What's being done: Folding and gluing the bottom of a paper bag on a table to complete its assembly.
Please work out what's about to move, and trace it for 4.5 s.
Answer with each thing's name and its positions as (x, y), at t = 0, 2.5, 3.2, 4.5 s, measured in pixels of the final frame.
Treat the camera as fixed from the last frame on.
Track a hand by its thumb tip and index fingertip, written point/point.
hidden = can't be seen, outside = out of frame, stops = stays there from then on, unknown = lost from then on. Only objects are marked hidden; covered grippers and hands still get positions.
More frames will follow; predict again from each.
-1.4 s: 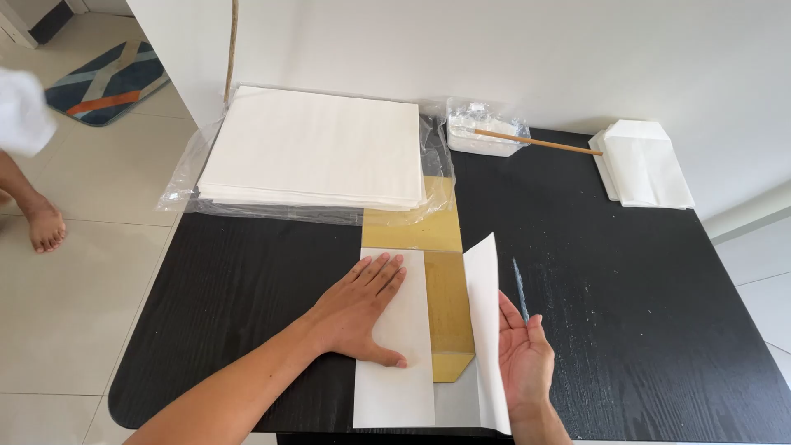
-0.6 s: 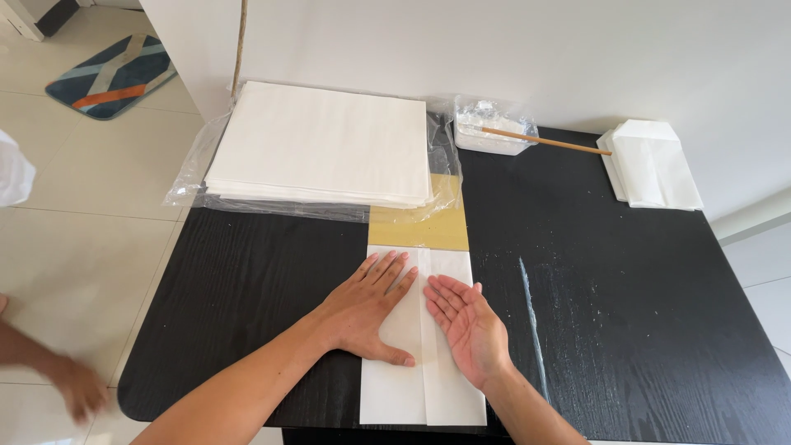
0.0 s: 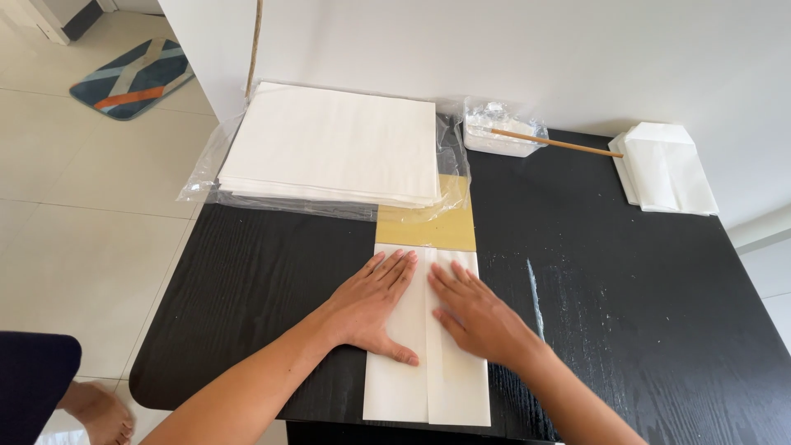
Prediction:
left hand: (421, 369)/(416, 265) (456, 425)/(482, 329) outside/(447, 409) outside/(449, 394)
right hand: (435, 315)/(427, 280) outside/(408, 430) (350, 329)/(335, 298) (440, 310)/(428, 274)

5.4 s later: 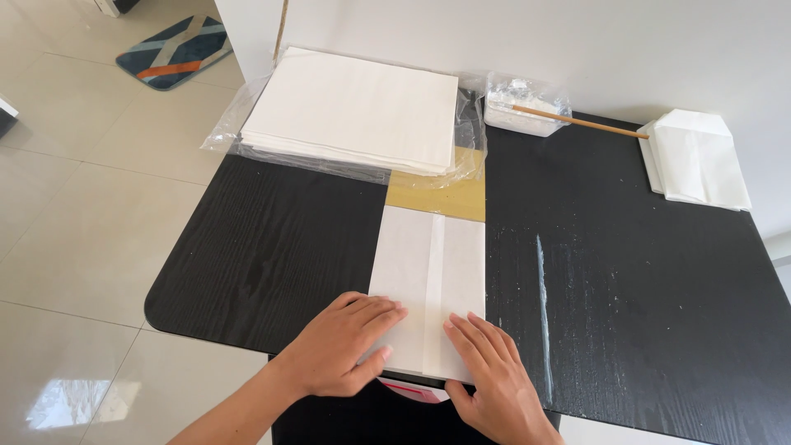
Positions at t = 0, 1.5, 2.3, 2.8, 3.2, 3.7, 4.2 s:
left hand: (387, 351)/(405, 313) (405, 286)/(406, 253) (409, 287)/(439, 273) (415, 302)/(425, 282) (419, 316)/(432, 281) (421, 356)/(434, 271) (425, 365)/(445, 291)
right hand: (455, 373)/(446, 325) (464, 296)/(459, 274) (464, 314)/(461, 286) (458, 318)/(447, 283) (443, 314)/(441, 268) (424, 366)/(439, 264) (416, 366)/(446, 266)

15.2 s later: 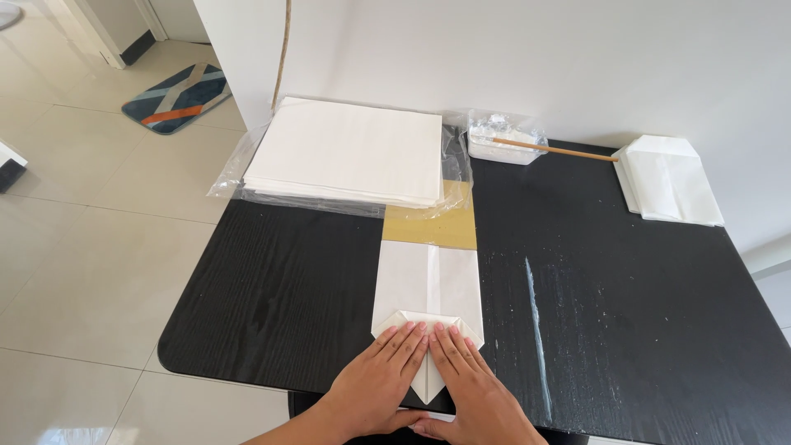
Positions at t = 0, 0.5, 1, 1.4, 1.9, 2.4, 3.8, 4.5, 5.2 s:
white paper bag: (428, 313) (429, 313) (428, 325) (428, 317) (427, 313) (431, 307) (436, 284) (433, 295) (433, 300)
wooden glue brush: (550, 148) (550, 148) (550, 148) (550, 148) (550, 148) (550, 148) (569, 134) (555, 200) (549, 214)
left hand: (433, 416)/(427, 339) (428, 415)/(430, 341) (421, 412)/(427, 359) (420, 378)/(413, 374) (427, 356)/(422, 347) (430, 342)/(423, 313) (424, 308)/(426, 303) (430, 287)/(426, 297) (435, 284)/(430, 293)
right hand: (407, 419)/(428, 334) (414, 417)/(428, 336) (435, 414)/(430, 371) (440, 387)/(440, 381) (438, 364)/(444, 366) (436, 341)/(452, 346) (587, 122)/(575, 127) (586, 171)/(558, 185) (556, 206)/(530, 216)

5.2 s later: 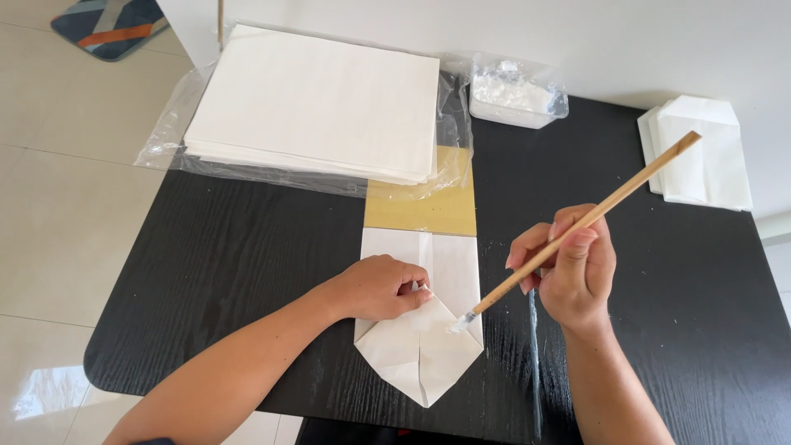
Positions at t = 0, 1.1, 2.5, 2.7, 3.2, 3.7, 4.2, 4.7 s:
wooden glue brush: (577, 230) (578, 240) (564, 241) (567, 239) (564, 244) (578, 254) stops
left hand: (423, 294)/(416, 302) (422, 301)/(414, 298) (419, 297)/(414, 302) (419, 297)/(414, 302) (416, 298)/(411, 300) (403, 311)/(403, 302) (407, 313)/(403, 305) (392, 322)/(390, 314)
right hand: (594, 231)/(553, 235) (520, 262)/(515, 258) (511, 264)/(504, 261) (512, 263)/(505, 258) (511, 263)/(505, 259) (517, 263)/(512, 261) (519, 265)/(518, 265) (519, 265)/(518, 266)

